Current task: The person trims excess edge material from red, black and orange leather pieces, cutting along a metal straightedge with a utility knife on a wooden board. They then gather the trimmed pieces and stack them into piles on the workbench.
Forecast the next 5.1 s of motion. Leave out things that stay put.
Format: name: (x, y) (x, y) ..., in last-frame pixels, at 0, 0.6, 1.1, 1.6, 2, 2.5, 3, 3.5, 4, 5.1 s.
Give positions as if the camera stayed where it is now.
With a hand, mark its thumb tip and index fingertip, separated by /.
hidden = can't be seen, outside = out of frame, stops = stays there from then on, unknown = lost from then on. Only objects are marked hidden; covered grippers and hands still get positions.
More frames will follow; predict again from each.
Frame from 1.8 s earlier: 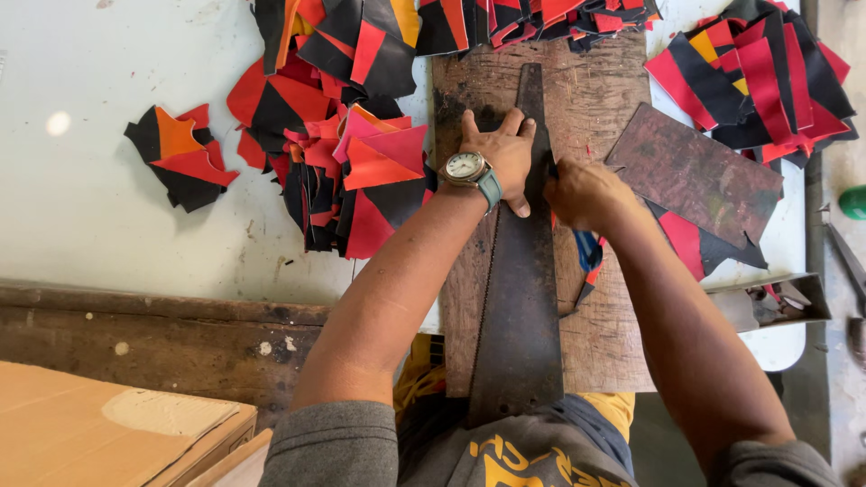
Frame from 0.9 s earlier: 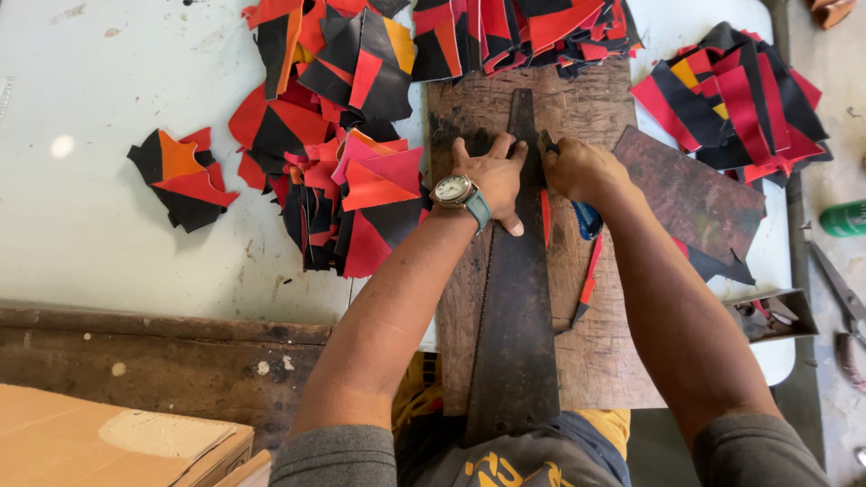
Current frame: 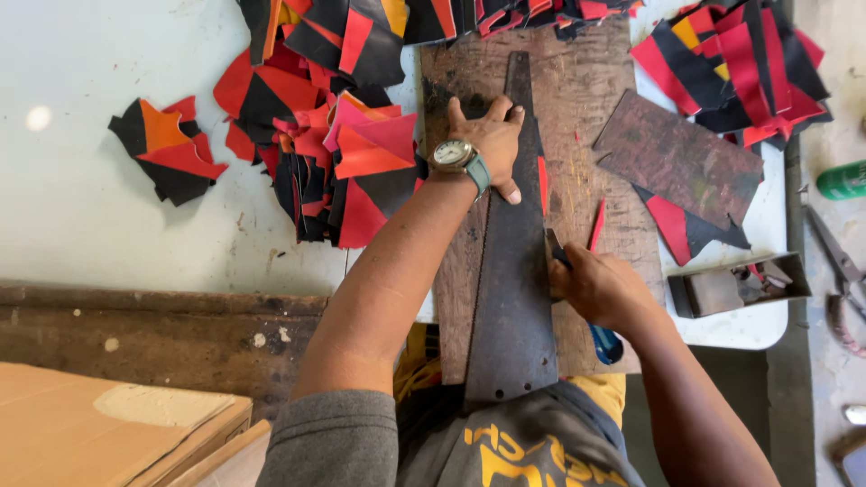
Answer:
metal saw blade straightedge: (514, 257) (513, 254) (515, 263) (492, 292) (508, 294) stops
blue utility knife: (587, 304) (565, 178) (603, 318) (593, 253) (612, 274) stops
mottled brown rectangular template: (679, 160) (679, 160) (679, 160) (679, 160) (679, 160) (679, 160) (652, 147) (693, 130) (605, 198) (604, 192)
black leather piece with orange-red wedge: (543, 179) (542, 180) (537, 179) (497, 159) (501, 173) (588, 132) (515, 158) (511, 168) (530, 119) (521, 120)
left hand: (514, 211)/(516, 107) (513, 206)/(516, 107) (508, 205)/(527, 120) (471, 184)/(473, 125) (506, 154)/(502, 121) (571, 127)/(555, 56) (497, 139)/(504, 140) (491, 142)/(512, 139) (510, 149)/(529, 138) (513, 148)/(530, 146)
right hand: (557, 259)/(573, 262) (539, 141)/(548, 140) (565, 278)/(576, 276) (575, 264)/(596, 240) (525, 321)/(524, 281) (590, 168)/(591, 145) (648, 200)/(686, 144) (701, 139)/(705, 137) (623, 182)/(625, 150) (615, 177)/(618, 141)

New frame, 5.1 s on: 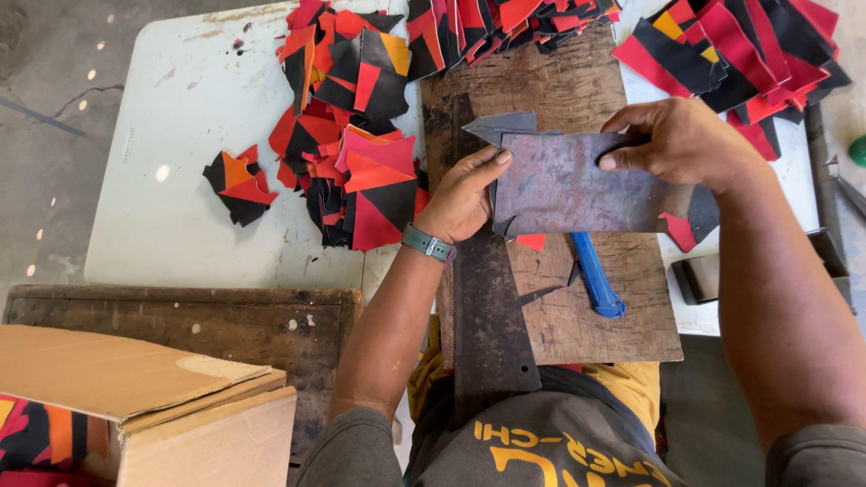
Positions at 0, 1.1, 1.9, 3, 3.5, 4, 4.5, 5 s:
mottled brown rectangular template: (593, 184) (520, 214) (514, 218) (523, 218) (516, 218) (514, 218) (512, 222) (525, 222)
black leather piece with orange-red wedge: (505, 129) (518, 135) (521, 145) (511, 154) (520, 155) (520, 150) (519, 151) (538, 148)
red and black two-stripe leather piece: (663, 61) (663, 61) (730, 60) (651, 103) (651, 103) (651, 103) (637, 88) (642, 100)
black leather piece with yellow and red patches: (683, 30) (683, 30) (683, 30) (683, 30) (697, 59) (752, 38) (679, 75) (679, 75)
left hand: (502, 154)/(519, 150) (491, 115)/(505, 111) (496, 126)/(513, 120) (487, 136)/(505, 128) (494, 136)/(512, 132) (496, 130)/(511, 125) (496, 134)/(512, 127) (515, 130)/(533, 121)
right hand: (604, 169)/(607, 136) (678, 66)/(711, 23) (773, 62)/(787, 48) (696, 116)/(703, 110) (693, 125)/(711, 92) (736, 80)/(740, 77) (638, 136)/(665, 82) (657, 121)/(665, 116)

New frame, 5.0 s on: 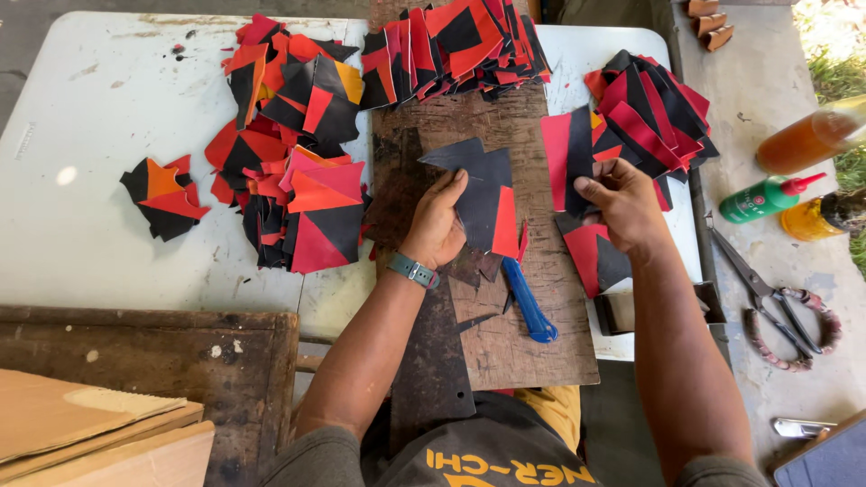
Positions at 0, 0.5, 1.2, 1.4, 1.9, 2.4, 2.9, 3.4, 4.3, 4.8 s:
blue utility knife: (525, 296) (525, 296) (525, 296) (525, 296) (525, 296) (525, 296) (525, 296) (517, 290) (528, 319) (528, 319)
mottled brown rectangular template: (467, 260) (458, 260) (448, 265) (402, 229) (400, 218) (450, 233) stops
black leather piece with orange-red wedge: (480, 192) (467, 184) (467, 201) (472, 205) (467, 206) (429, 32) (453, 14) hidden hidden hidden
red and black two-stripe leather piece: (568, 160) (524, 189) (502, 180) (506, 186) (494, 211) (469, 46) hidden hidden hidden hidden
left hand: (460, 174)/(476, 168) (447, 167)/(455, 164) (471, 201)/(472, 182) (482, 201)/(479, 194) (480, 208)/(462, 195) (448, 25)/(436, 10) (469, 15)/outside (330, 20)/(303, 17) (331, 200)/(295, 164) (323, 145)/(311, 135)
right hand: (580, 178)/(586, 175) (533, 211)/(540, 202) (505, 232)/(498, 191) (501, 218)/(484, 198) (484, 228)/(473, 193) (528, 218)/(544, 172) (562, 271)/(568, 242) (510, 331)/(513, 290) (500, 309)/(503, 276) (464, 321)/(468, 285)

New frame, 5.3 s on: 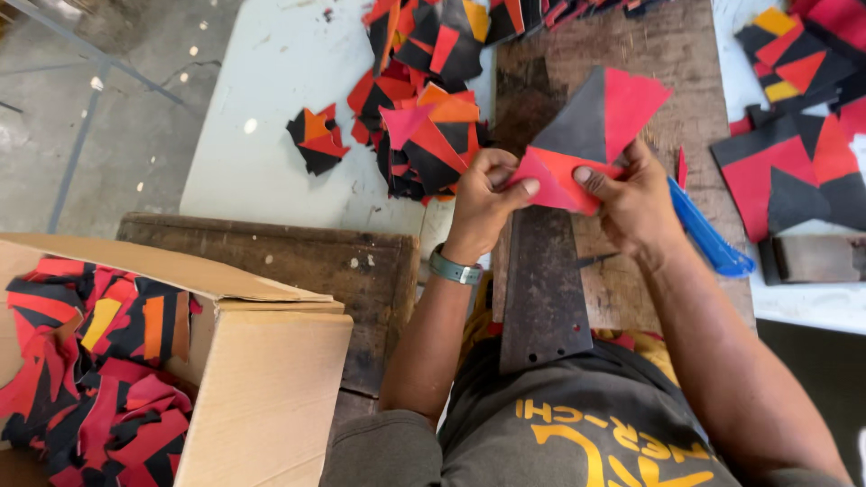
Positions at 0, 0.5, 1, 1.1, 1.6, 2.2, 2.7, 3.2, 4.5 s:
mottled brown rectangular template: (530, 122) (530, 122) (581, 140) (592, 96) (622, 183) (620, 120) (618, 147) (744, 130) (705, 167)
pink, orange and black leather piece: (589, 142) (531, 163) (500, 164) (504, 168) (540, 140) (533, 127) (539, 193) (635, 233) (565, 184)
left hand: (527, 180)/(514, 161) (502, 152)/(515, 147) (466, 152)/(482, 142) (471, 155)/(486, 144) (519, 149)/(537, 143) (510, 144)/(513, 132) (493, 189)/(542, 165) (590, 240)/(606, 192) (542, 170)/(569, 167)
right hand: (581, 173)/(593, 136) (590, 235)/(605, 195) (613, 155)/(625, 130) (651, 117)/(652, 105) (662, 162)/(655, 140) (659, 174)/(667, 162) (676, 174)/(694, 151) (859, 77)/outside (730, 122)/(714, 108)

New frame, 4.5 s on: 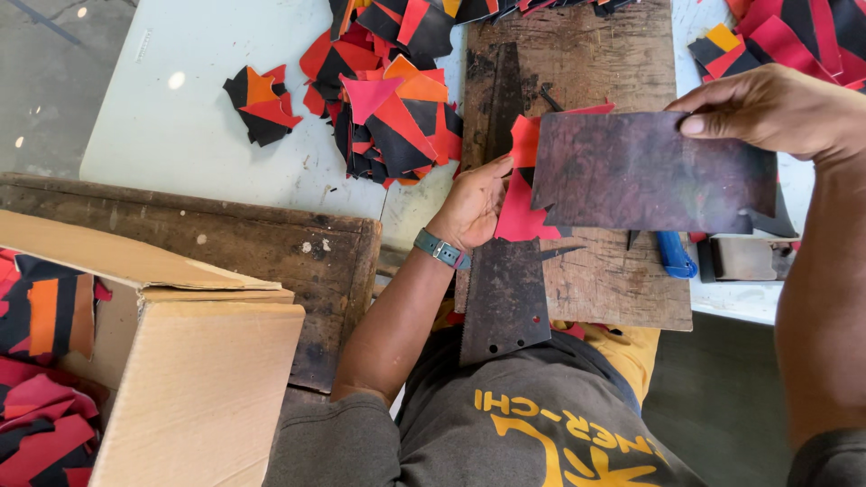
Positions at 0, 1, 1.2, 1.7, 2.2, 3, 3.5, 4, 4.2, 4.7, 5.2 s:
metal saw blade straightedge: (506, 250) (506, 250) (506, 250) (528, 248) (606, 237) (525, 221) (525, 222) (526, 223) (529, 224) stops
blue utility knife: (673, 248) (673, 248) (673, 248) (673, 248) (673, 248) (659, 188) (663, 202) (678, 244) (653, 193) (602, 131) (617, 140)
mottled brown rectangular template: (654, 170) (656, 148) (676, 136) stops
pink, orange and black leather piece: (528, 176) (528, 161) (502, 156) (471, 142) (526, 148) (520, 140) (504, 143) (499, 180) (499, 182) (504, 190) (500, 192)
left hand: (505, 160)/(530, 159) (499, 155)/(511, 148) (474, 154)/(484, 146) (456, 145)/(432, 115) (518, 152)/(500, 100) (527, 168)/(518, 112) (531, 165)/(520, 113) (533, 172)/(517, 99) (538, 174)/(528, 93) (540, 180)/(530, 100) (536, 185)/(526, 104)
right hand: (679, 129)/(665, 115) (693, 128)/(689, 95) (635, 313)/(618, 293) (568, 336)/(554, 314) (633, 356)/(618, 328) (625, 251)/(654, 213) (660, 253)/(680, 203) (665, 269)/(662, 236) (639, 215)/(643, 207) (609, 135)/(604, 153) (614, 143)/(604, 159)

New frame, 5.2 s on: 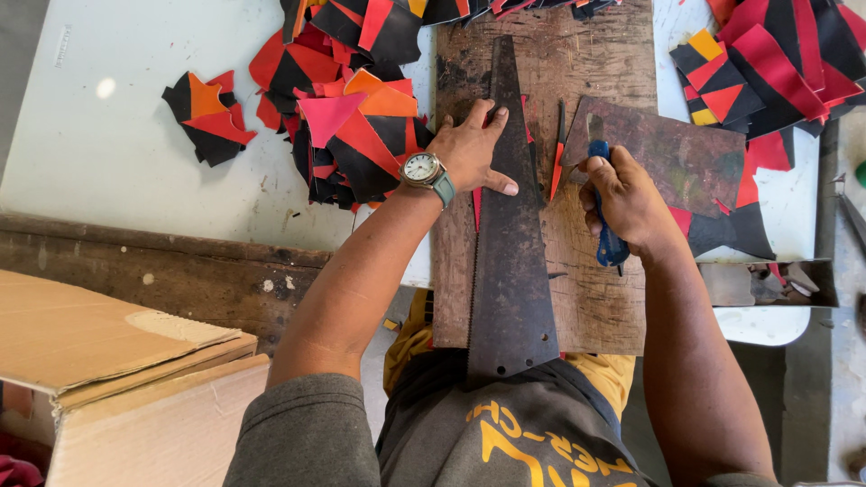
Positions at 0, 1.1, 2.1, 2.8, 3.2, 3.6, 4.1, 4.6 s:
blue utility knife: (606, 198) (568, 161) (589, 300) (569, 159) (575, 242) (602, 211) (563, 152) (577, 282)
right hand: (594, 158)/(584, 172) (535, 118)/(558, 122) (564, 263)/(582, 271) (538, 125)/(553, 127) (545, 203)/(562, 205) (572, 164)/(595, 172) (534, 118)/(553, 117) (549, 250)/(570, 253)

